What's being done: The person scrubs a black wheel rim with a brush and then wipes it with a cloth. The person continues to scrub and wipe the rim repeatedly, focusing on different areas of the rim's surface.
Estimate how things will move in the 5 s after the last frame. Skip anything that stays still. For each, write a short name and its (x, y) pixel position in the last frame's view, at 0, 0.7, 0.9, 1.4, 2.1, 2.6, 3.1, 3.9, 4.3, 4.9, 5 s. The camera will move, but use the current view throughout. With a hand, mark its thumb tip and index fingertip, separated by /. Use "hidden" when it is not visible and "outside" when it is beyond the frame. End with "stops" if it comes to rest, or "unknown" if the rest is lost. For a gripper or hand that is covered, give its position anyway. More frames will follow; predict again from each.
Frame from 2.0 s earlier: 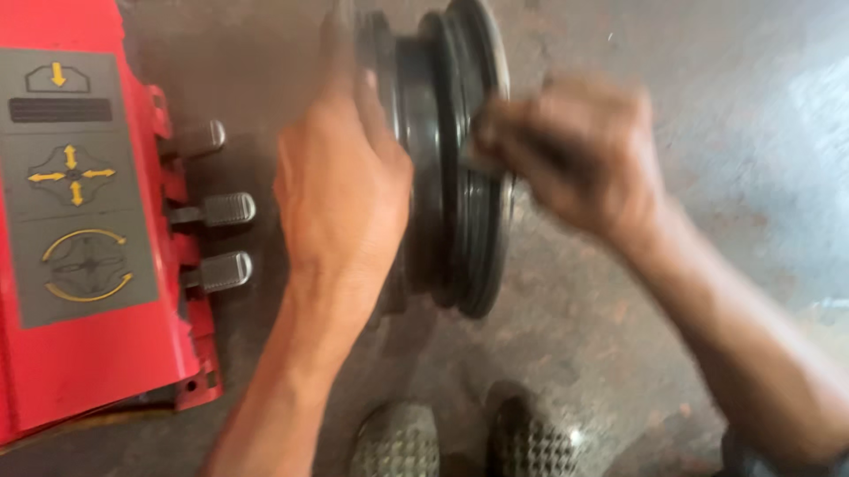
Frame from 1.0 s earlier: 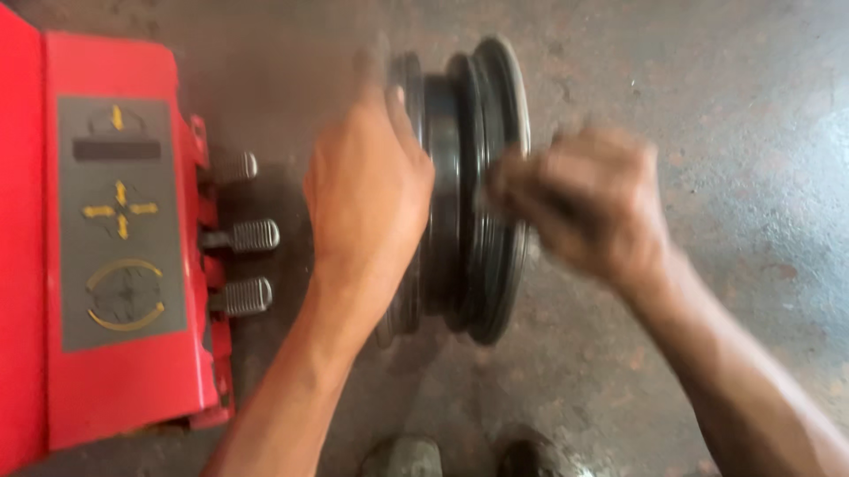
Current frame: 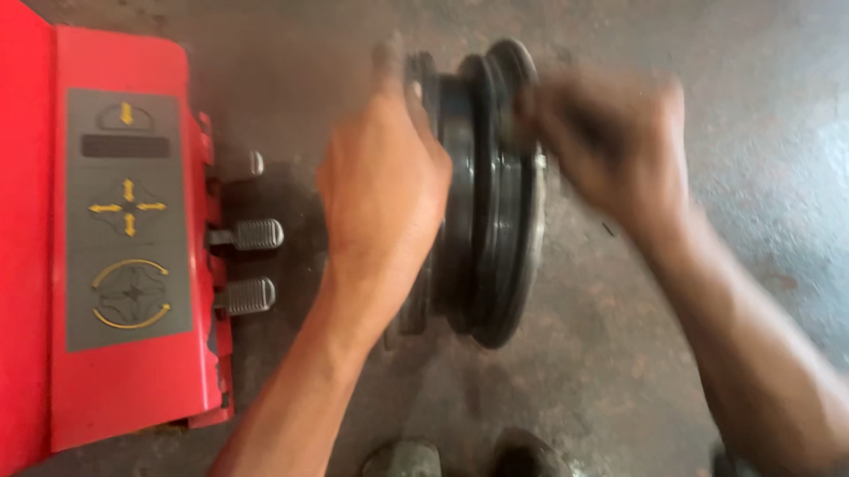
black metal wheel rim: (458, 196) (453, 198) (457, 208) (476, 224) (472, 212) (472, 205) (467, 205) (463, 191) (461, 178) stops
small piece of sandpaper: (515, 133) (508, 117) (504, 83) (529, 135) (509, 142) hidden hidden hidden hidden hidden (488, 65)
left hand: (413, 94)/(387, 42) (410, 83)/(385, 38) (410, 176)/(372, 111) (427, 125)/(391, 77) (425, 101)/(401, 83) (424, 85)/(410, 80) (421, 90)/(399, 71) (419, 135)/(356, 59) (420, 85)/(377, 27) (431, 217)/(378, 147) (427, 233)/(380, 167)
right hand: (525, 107)/(520, 112) (514, 96)/(515, 98) (512, 57)/(507, 60) (534, 127)/(543, 124) (515, 147)/(536, 156) (520, 214)/(535, 210) (520, 153)/(532, 154) (525, 185)/(541, 187) (524, 135)/(529, 132) unknown

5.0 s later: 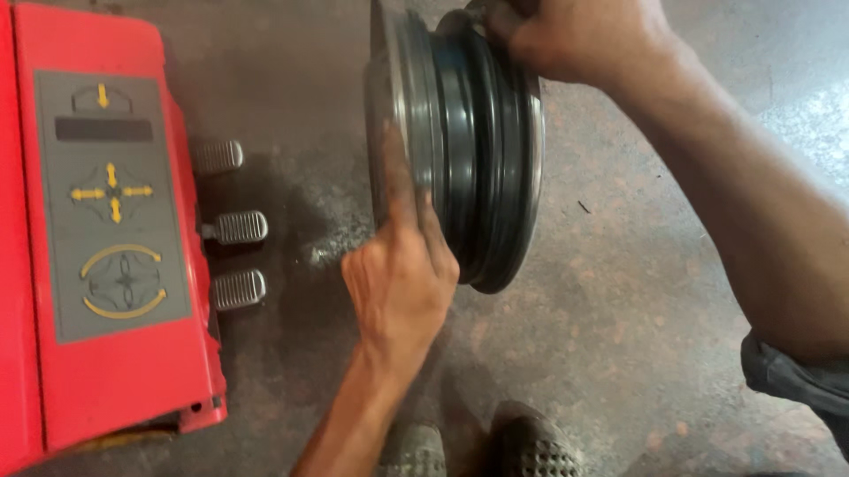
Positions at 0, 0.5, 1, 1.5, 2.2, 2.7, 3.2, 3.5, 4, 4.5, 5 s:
black metal wheel rim: (456, 146) (473, 158) (470, 144) (472, 137) (466, 128) (468, 147) (479, 189) (476, 158) (473, 165) (480, 158) (480, 167)
small piece of sandpaper: (482, 30) (496, 45) (513, 61) (520, 135) hidden hidden hidden hidden hidden (522, 234) hidden
left hand: (432, 194)/(386, 126) (433, 99)/(381, 13) (430, 98)/(385, 24) (433, 71)/outside (426, 45)/outside (429, 65)/(392, 7) (443, 159)/(390, 88) (438, 105)/(375, 23) (440, 136)/(385, 62) (443, 84)/(391, 12) (438, 65)/(397, 4)
right hand: (493, 20)/(509, 17) (525, 115)/(531, 118) (528, 63)/(521, 66) (523, 107)/(525, 111) (510, 90)/(537, 100) (523, 40)/(530, 47) (530, 154)/(534, 145) (530, 135)/(545, 140) (531, 120)/(537, 121) (534, 191)/(547, 196) (534, 163)/(537, 154)

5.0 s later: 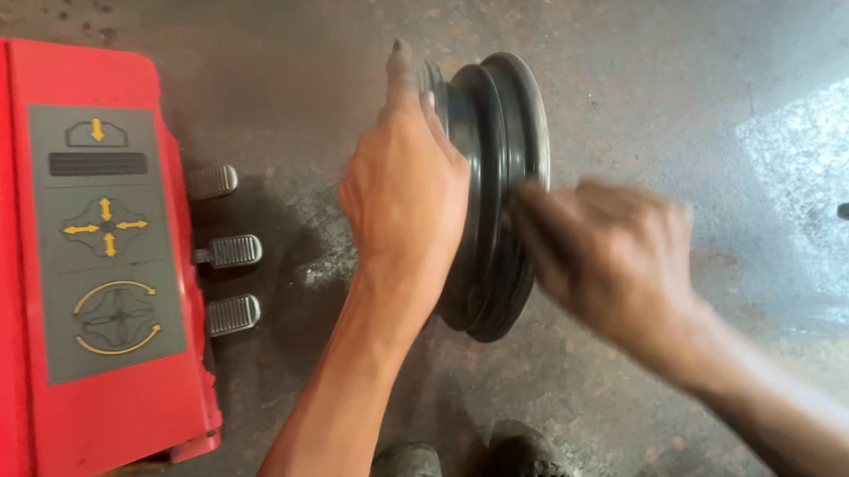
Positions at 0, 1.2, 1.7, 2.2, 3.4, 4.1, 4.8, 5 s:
black metal wheel rim: (470, 196) (450, 190) (450, 198) (462, 179) (461, 184) (459, 201) (474, 215) (472, 210)
left hand: (428, 101)/(387, 43) (413, 158)/(369, 108) (410, 175)/(364, 123) (414, 130)/(365, 84) (431, 150)/(377, 88) (429, 195)/(379, 132) (432, 156)/(376, 78) (430, 141)/(376, 76)
right hand: (522, 192)/(524, 183) (505, 188)/(528, 186) (500, 123)/(491, 108) (511, 160)/(514, 142) (499, 107)/(521, 111) (486, 73)/(491, 73) (517, 142)/(535, 142) (529, 196)/(547, 197)

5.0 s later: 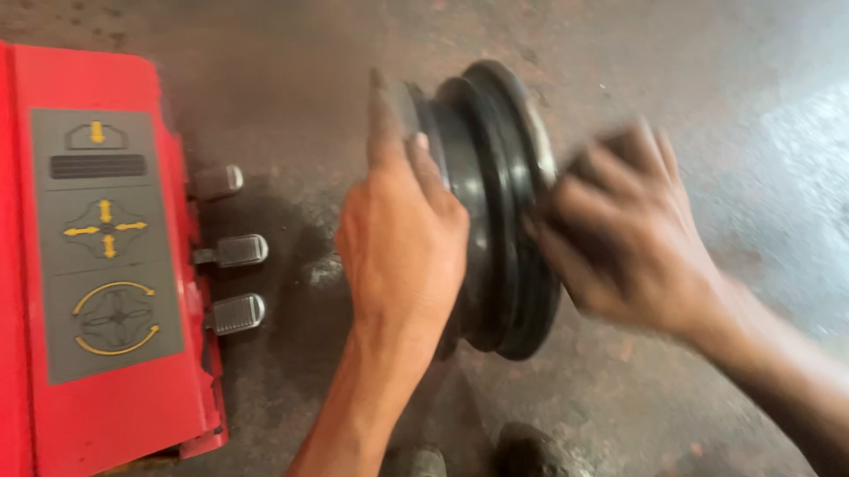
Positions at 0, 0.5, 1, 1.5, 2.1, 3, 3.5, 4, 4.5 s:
black metal wheel rim: (470, 209) (463, 208) (463, 195) (467, 196) (461, 194) (444, 218) (454, 209) stops
small piece of sandpaper: hidden hidden hidden (525, 219) (519, 276) (513, 268) hidden hidden hidden
left hand: (422, 136)/(363, 69) (415, 145)/(356, 77) (413, 111)/(367, 60) (411, 108)/(363, 62) (400, 82)/(376, 51) (406, 179)/(332, 108) (401, 163)/(349, 99) (402, 161)/(349, 100) (399, 150)/(351, 90)
right hand: (532, 193)/(551, 194) (503, 123)/(517, 112) (522, 157)/(539, 154) (532, 210)/(545, 206) (527, 274)/(538, 268) (521, 236)/(527, 225) (506, 153)/(513, 143) (514, 182)/(512, 167) (505, 157)/(510, 150)

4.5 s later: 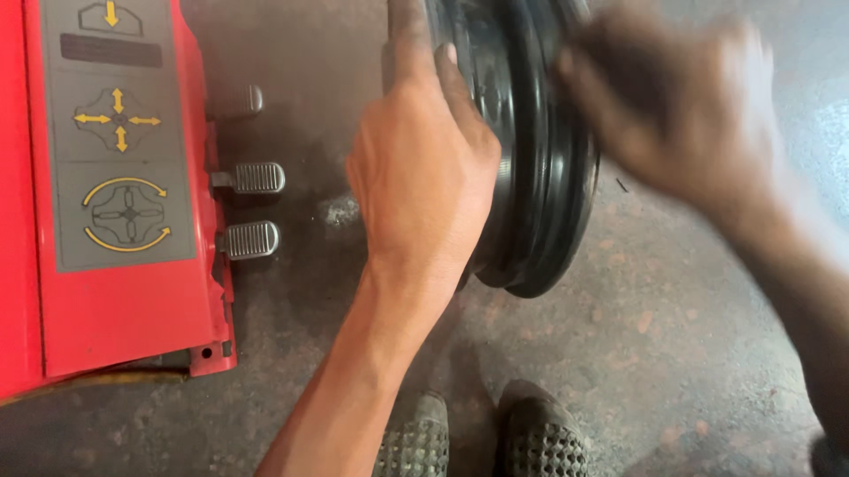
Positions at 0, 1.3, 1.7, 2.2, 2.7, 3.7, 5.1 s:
black metal wheel rim: (501, 135) (485, 118) (488, 112) (490, 100) (480, 106) (480, 98) (481, 98)
small piece of sandpaper: hidden (545, 125) (545, 148) (520, 110) (537, 104) (538, 92) (553, 100)
left hand: (449, 56)/outside outside outside outside outside outside outside
right hand: (567, 78)/(572, 73) (553, 83)/(551, 66) (553, 107)/(543, 96) (537, 97)/(520, 90) (551, 64)/(536, 67) (552, 35)/(543, 46) (566, 23)/(552, 35)

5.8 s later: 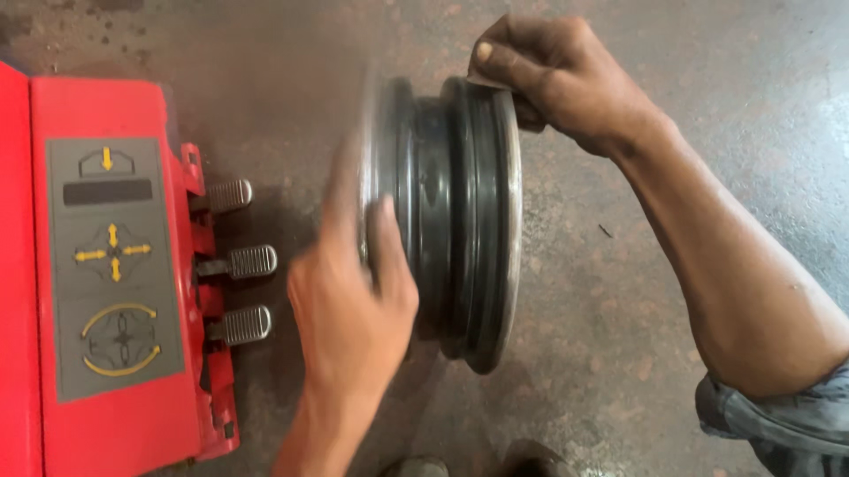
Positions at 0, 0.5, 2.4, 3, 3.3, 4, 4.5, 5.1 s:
black metal wheel rim: (435, 220) (431, 260) hidden (440, 221) (442, 223) (441, 221) (440, 219) (447, 207)
small piece of sandpaper: (486, 78) (488, 236) (479, 142) (480, 90) (484, 90) (479, 92) (476, 93) (480, 63)
left hand: (379, 191)/(341, 124) (383, 151)/(367, 89) unknown
right hand: (485, 51)/(477, 67) (498, 184)/(493, 182) (478, 156)/(469, 130) (490, 69)/(488, 69) (493, 63)/(490, 69) unknown

